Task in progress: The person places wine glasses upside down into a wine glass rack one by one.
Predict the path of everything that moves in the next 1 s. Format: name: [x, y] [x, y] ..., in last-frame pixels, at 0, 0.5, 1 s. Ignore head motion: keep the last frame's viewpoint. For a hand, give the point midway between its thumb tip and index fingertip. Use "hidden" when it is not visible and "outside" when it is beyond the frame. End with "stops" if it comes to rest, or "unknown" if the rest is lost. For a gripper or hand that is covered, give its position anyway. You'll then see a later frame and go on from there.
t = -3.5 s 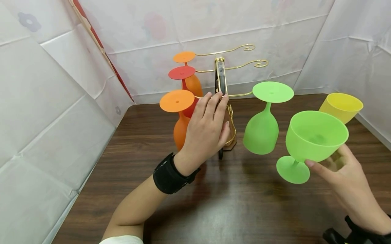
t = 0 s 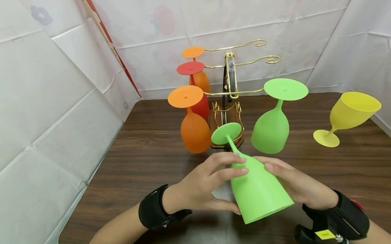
green plastic wine glass: [255, 183] [251, 164] [250, 160]
left hand: [240, 194] [232, 161] [235, 166]

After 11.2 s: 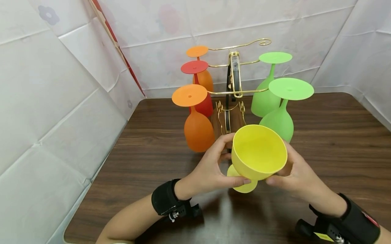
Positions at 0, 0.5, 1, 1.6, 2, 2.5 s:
yellow plastic wine glass: [256, 157] [268, 182] [268, 183] [265, 165] [258, 160] hidden
left hand: [242, 159] [252, 181] [257, 185] [241, 158] [242, 161] unknown
right hand: [259, 155] [268, 154] [263, 164] [272, 160] [263, 160] unknown

